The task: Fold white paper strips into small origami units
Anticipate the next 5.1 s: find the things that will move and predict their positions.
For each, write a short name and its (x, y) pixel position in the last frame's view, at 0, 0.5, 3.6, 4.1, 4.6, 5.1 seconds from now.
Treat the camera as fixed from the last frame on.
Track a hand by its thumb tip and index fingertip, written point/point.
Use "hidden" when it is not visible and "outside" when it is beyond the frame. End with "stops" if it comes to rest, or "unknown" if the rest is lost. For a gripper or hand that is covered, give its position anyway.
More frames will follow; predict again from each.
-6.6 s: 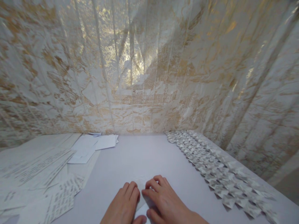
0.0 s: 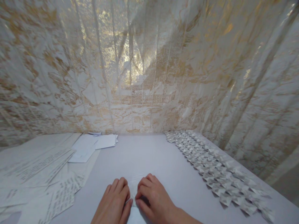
small folded printed white paper: (134, 194) (133, 199) (130, 207) (126, 208) (129, 203) (133, 203)
left hand: (129, 197)/(130, 201) (128, 197)/(129, 203) (126, 211)/(133, 205) (127, 215)/(128, 206) (123, 205)/(125, 208) (124, 207)/(132, 195)
right hand: (137, 202)/(136, 201) (135, 211)/(140, 212) (134, 214)/(132, 206) (132, 207)/(133, 207) (132, 207)/(133, 204) (146, 204)/(135, 195)

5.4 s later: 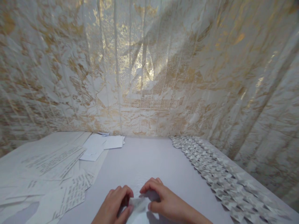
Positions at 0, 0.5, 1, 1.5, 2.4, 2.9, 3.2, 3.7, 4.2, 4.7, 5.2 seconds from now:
small folded printed white paper: (139, 204) (138, 201) (138, 201) (137, 199) (142, 197) (138, 199) (140, 197) (143, 195) (146, 193) (146, 195) (144, 192)
left hand: (132, 205)/(132, 205) (133, 210)/(136, 201) (134, 202)/(132, 208) (133, 202)/(131, 206) (131, 203)/(136, 204) (135, 201)/(136, 205) (129, 197)/(134, 203) unknown
right hand: (154, 211)/(141, 199) (145, 196)/(143, 199) (146, 198)/(146, 201) (145, 198)/(145, 196) (157, 195)/(151, 203) (143, 200)/(138, 202) (139, 208)/(139, 207) (142, 206)/(140, 202) (148, 192)/(138, 190) (146, 193)/(138, 188) (147, 196)/(140, 183)

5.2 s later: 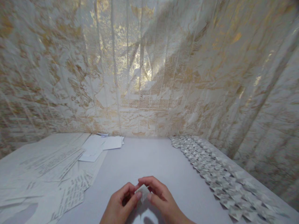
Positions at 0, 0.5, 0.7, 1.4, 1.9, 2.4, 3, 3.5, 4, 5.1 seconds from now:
small folded printed white paper: (143, 192) (144, 199) (143, 199) (140, 191) (140, 192) (143, 192) (145, 197) (142, 196) (142, 196) (143, 198)
left hand: (142, 192)/(137, 201) (144, 195)/(136, 210) (147, 199)/(139, 208) (142, 193)/(138, 201) (144, 194)/(138, 204) (145, 194)/(136, 204) (147, 197)/(144, 202) (145, 197)/(145, 201) (141, 193)/(141, 202) (144, 194)/(138, 202)
right hand: (145, 196)/(138, 183) (143, 192)/(145, 197) (143, 191)/(146, 196) (150, 200)/(143, 202) (143, 200)/(143, 204) (145, 192)/(143, 180) (153, 195)/(144, 201) (149, 196)/(144, 192) (144, 197)/(143, 193) (143, 191)/(148, 196)

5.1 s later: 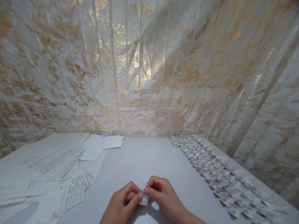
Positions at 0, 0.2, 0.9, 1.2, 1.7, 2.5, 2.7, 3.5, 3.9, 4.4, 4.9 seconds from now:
small folded printed white paper: (143, 197) (142, 193) (145, 192) (143, 193) (144, 187) (141, 183) (142, 186) (143, 191) (143, 193) (144, 192) (143, 194)
left hand: (144, 192)/(139, 200) (145, 192)/(142, 197) (144, 191)/(139, 203) (143, 190)/(135, 204) (142, 187)/(137, 201) (139, 187)/(141, 184) (139, 187)/(140, 183) (140, 189)/(137, 197) (142, 188)/(136, 195) (144, 193)/(140, 192) (145, 189)/(138, 205)
right hand: (143, 190)/(148, 194) (143, 190)/(146, 194) (143, 187)/(148, 192) (143, 189)/(146, 192) (140, 194)/(141, 199) (147, 181)/(146, 185) (146, 187)/(145, 184) (144, 187)/(148, 189) (144, 189)/(147, 190) (146, 188)/(148, 190) (143, 190)/(143, 186)

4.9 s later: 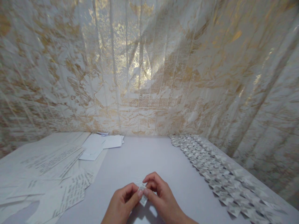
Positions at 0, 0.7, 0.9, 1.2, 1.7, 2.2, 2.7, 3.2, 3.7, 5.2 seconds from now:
small folded printed white paper: (143, 194) (145, 188) (149, 185) (146, 193) (143, 186) (143, 189) (142, 188) (142, 192) (142, 190) (142, 187)
left hand: (145, 188)/(138, 204) (142, 184)/(142, 200) (145, 188)/(148, 205) (145, 188)/(142, 201) (143, 187)/(142, 196) (145, 190)/(146, 197) (143, 187)/(143, 194) (145, 192)/(143, 197) (146, 193)/(145, 196) (143, 188)/(142, 188)
right hand: (143, 189)/(143, 186) (142, 194)/(146, 187) (148, 190)/(151, 189) (149, 196)/(142, 192) (143, 188)/(146, 195) (142, 188)/(145, 188) (144, 187)/(145, 186) (141, 191)/(144, 192) (143, 188)/(144, 188) (140, 194)/(142, 186)

